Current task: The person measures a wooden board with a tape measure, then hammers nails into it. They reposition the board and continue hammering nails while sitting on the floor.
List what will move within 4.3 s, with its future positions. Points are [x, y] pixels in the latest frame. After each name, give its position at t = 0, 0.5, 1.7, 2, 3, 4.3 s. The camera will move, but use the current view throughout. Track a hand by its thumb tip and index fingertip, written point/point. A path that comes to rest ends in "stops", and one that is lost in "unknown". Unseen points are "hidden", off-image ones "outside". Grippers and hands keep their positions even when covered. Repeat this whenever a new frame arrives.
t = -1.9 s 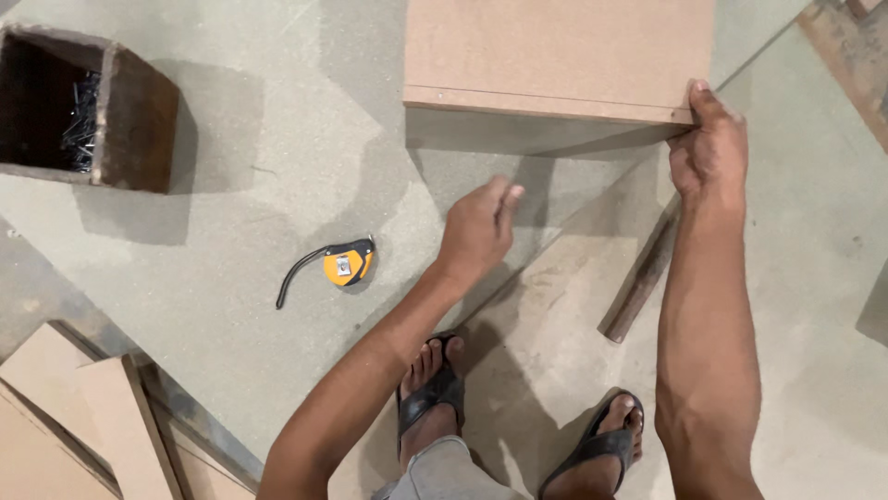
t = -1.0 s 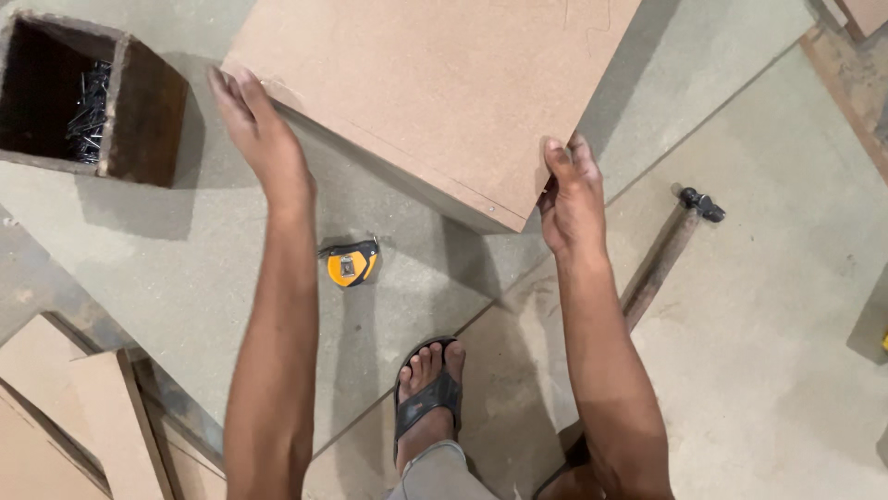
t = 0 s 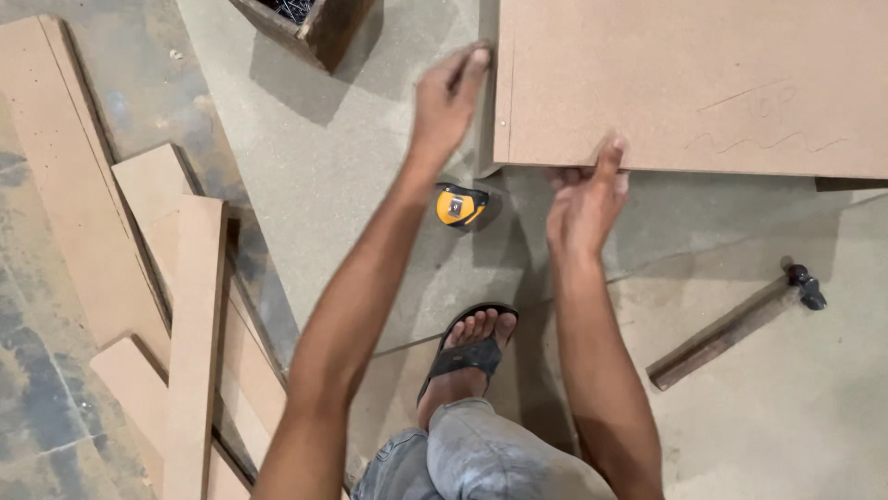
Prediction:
large MDF wooden box: [690, 83] outside stops
ball-peen hammer: [735, 328] [696, 340] outside outside outside outside
dark square container of nails: [305, 22] outside outside stops
left hand: [476, 53]/[476, 36] [297, 19]/[278, 15] outside outside outside outside
right hand: [623, 158]/[601, 143] [677, 319]/[736, 341] [607, 20]/[592, 32] [589, 39]/[577, 52] [601, 65]/[587, 73] [615, 61]/[596, 47]

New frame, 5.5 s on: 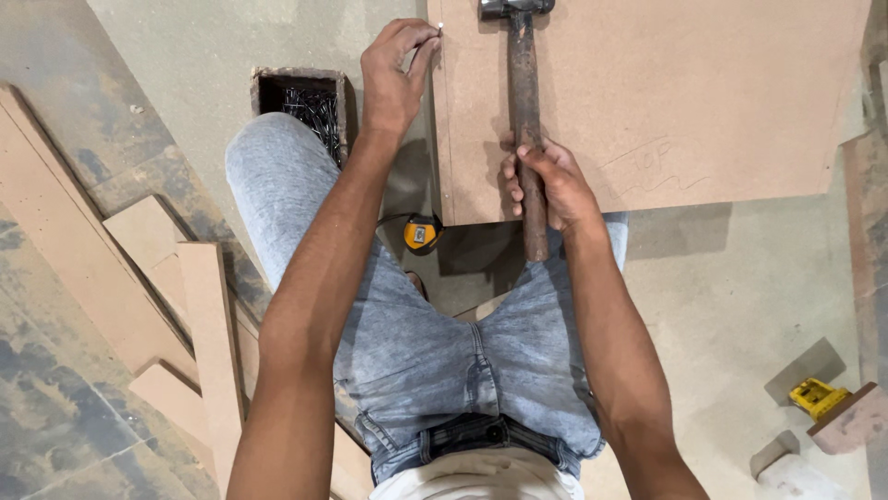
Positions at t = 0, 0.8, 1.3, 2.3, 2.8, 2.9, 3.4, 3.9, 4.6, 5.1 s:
ball-peen hammer: [526, 122] [525, 124] [527, 126] [516, 104] [504, 118] [510, 103] [517, 104] [516, 117] [621, 129] [509, 121]
small steel nail: [438, 28] [435, 32] [441, 33] [415, 34] [412, 39] [412, 35] [411, 38] [411, 48] [407, 45] [422, 59]
left hand: [437, 42]/[435, 31] [436, 46]/[433, 34] [437, 48]/[434, 38] [432, 61]/[429, 49] [430, 64]/[428, 52] [430, 64]/[427, 52] [429, 64]/[427, 54] [427, 67]/[424, 56] [421, 69]/[421, 56] [326, 134]/[325, 137]
right hand: [519, 146]/[507, 141] [517, 148]/[506, 143] [517, 152]/[511, 145] [525, 172]/[545, 146] [517, 168]/[536, 145] [520, 164]/[540, 140] [519, 176]/[543, 146] [519, 177]/[539, 149] [533, 194]/[550, 184] [518, 180]/[533, 165]

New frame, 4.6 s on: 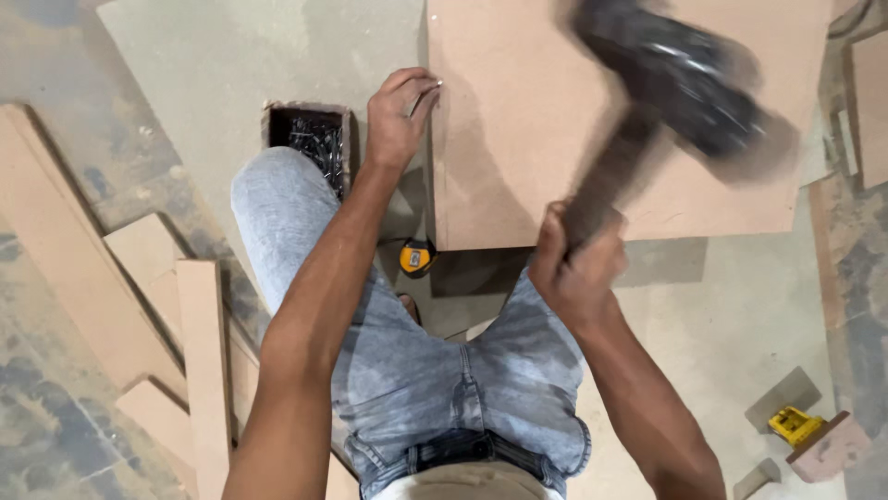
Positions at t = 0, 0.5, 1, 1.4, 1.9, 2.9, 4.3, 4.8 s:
ball-peen hammer: [619, 160] [515, 147] [519, 127] [528, 122] [564, 127] [489, 140] [503, 176] [506, 178]
small steel nail: [438, 83] [451, 96] [451, 96] [451, 96] [451, 96] [451, 96] hidden hidden
small steel nail: hidden hidden hidden [335, 108] [383, 119] [379, 113] [427, 115] [431, 116]
left hand: [433, 95]/[433, 83] [335, 150]/[333, 153] [313, 146]/[315, 148] [333, 124]/[334, 128] [373, 128]/[381, 149] [389, 131]/[386, 124] [422, 126]/[422, 119] [425, 125]/[424, 118]
right hand: [537, 215]/[553, 206] [522, 201]/[536, 188] [519, 191]/[539, 171] [527, 182]/[546, 163] [533, 184]/[556, 166] [494, 188]/[512, 168] [493, 190]/[508, 186] [495, 191]/[509, 188]

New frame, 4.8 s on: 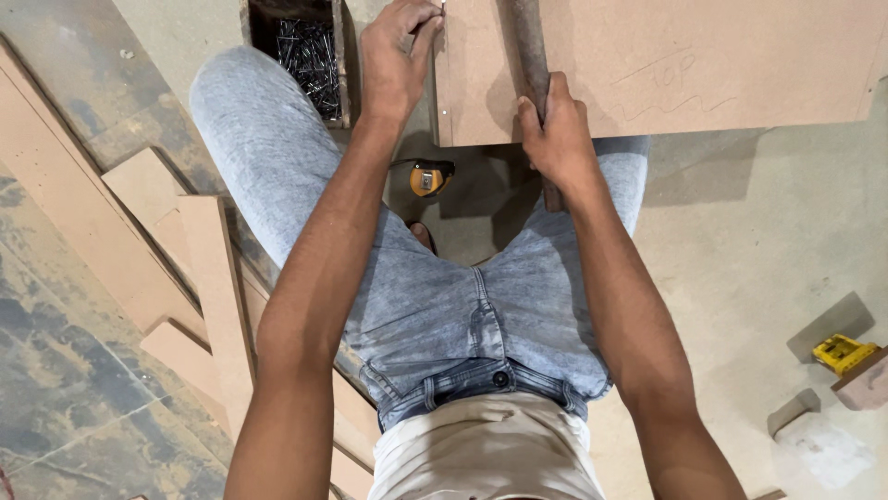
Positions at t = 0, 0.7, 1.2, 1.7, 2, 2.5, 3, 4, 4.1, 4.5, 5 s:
ball-peen hammer: [536, 81] [536, 77] [553, 100] [543, 98] [538, 90] [540, 78] [536, 96] [506, 93] [525, 80] [521, 78] [628, 114]
small steel nail: [443, 8] [445, 11] [443, 14] [443, 17] [441, 18] [439, 19] [440, 26] [426, 23] [424, 22] [427, 19] [438, 14]
left hand: [436, 21]/[434, 11] [439, 24]/[434, 13] [438, 28]/[434, 17] [437, 31]/[432, 16] [435, 33]/[431, 17] [431, 30]/[429, 17] [434, 30]/[431, 19] [425, 33]/[422, 19] [423, 30]/[421, 17] [422, 27]/[419, 15] [390, 29]/[390, 43]
right hand: [523, 97]/[539, 92] [526, 101]/[543, 91] [552, 145]/[571, 129] [545, 146]/[565, 128] [548, 146]/[570, 121] [541, 151]/[567, 126] [536, 162]/[558, 131] [521, 151]/[542, 127] [535, 155]/[560, 129] [535, 144]/[556, 124] [556, 141]/[579, 115]

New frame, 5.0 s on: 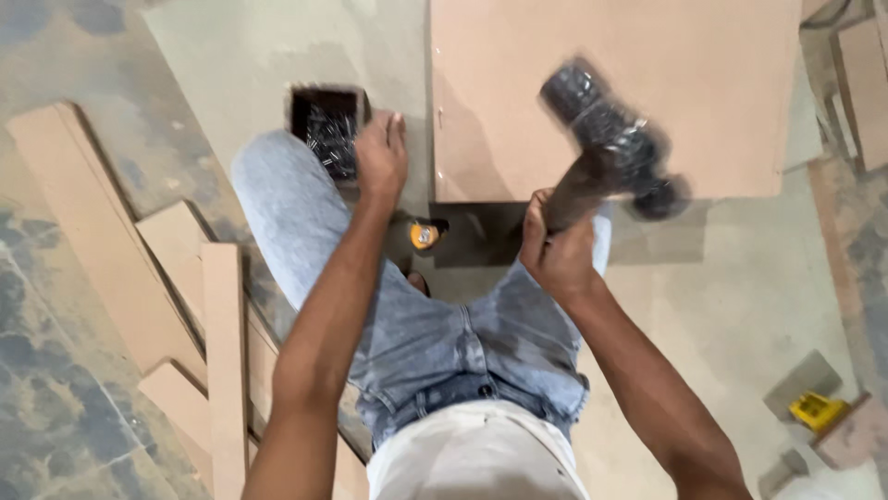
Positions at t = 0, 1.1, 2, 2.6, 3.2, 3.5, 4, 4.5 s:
ball-peen hammer: [583, 187] [519, 146] [511, 139] [479, 147] [524, 147] [490, 149] [573, 115] [567, 95]
left hand: [394, 106]/[392, 117] [407, 100]/[416, 80] [397, 138]/[413, 116] [402, 113]/[401, 84] [406, 114]/[401, 87] [406, 116]/[404, 89] [475, 206]/[459, 185] [478, 75]/[465, 50]
right hand: [526, 205]/[545, 186] [526, 214]/[543, 193] [502, 205]/[516, 189] [492, 197]/[506, 175] [501, 201]/[522, 179] [503, 194]/[521, 181] [565, 128]/[563, 140] [568, 129]/[567, 140]

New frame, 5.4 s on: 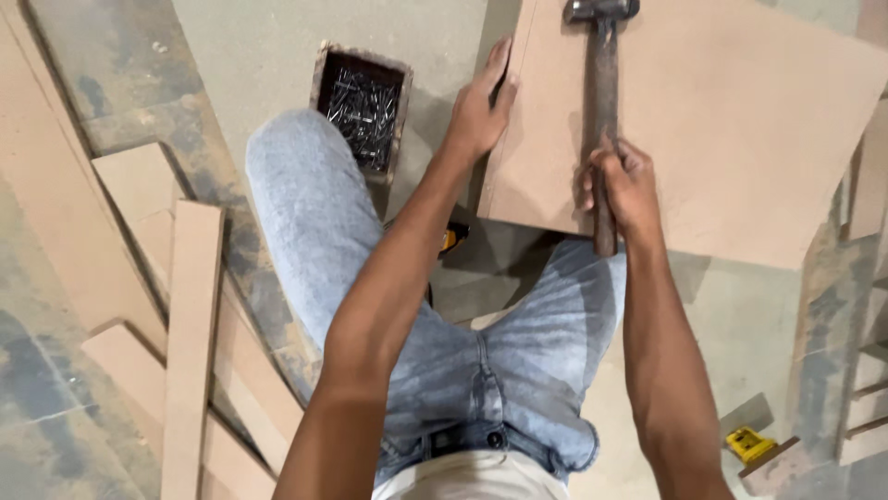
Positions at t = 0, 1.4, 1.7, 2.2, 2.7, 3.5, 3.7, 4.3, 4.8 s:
large MDF wooden box: [680, 128] [680, 128] [680, 128] [680, 128] [680, 128] [500, 89] [526, 59] outside outside
ball-peen hammer: [604, 125] [589, 136] [609, 135] [610, 140] [572, 128] [592, 107] [596, 84] [714, 152] [702, 164]
small steel nail: hidden hidden hidden hidden hidden [407, 103] [469, 92] [680, 57] [682, 62]
left hand: [514, 83]/[504, 38] [314, 83]/[322, 97] [347, 97]/[335, 92] [406, 63]/[403, 64] [510, 113]/[523, 94] [396, 72]/[401, 75] [432, 42]/[431, 39] [671, 67]/[672, 62] [676, 63]/[678, 54]
right hand: [598, 153]/[593, 163] [583, 138]/[577, 153] [600, 154]/[593, 162] [598, 169]/[594, 169] [564, 144]/[561, 147] [571, 132]/[602, 116] [582, 128]/[614, 115] [686, 176]/[690, 180] [676, 184]/[678, 187]

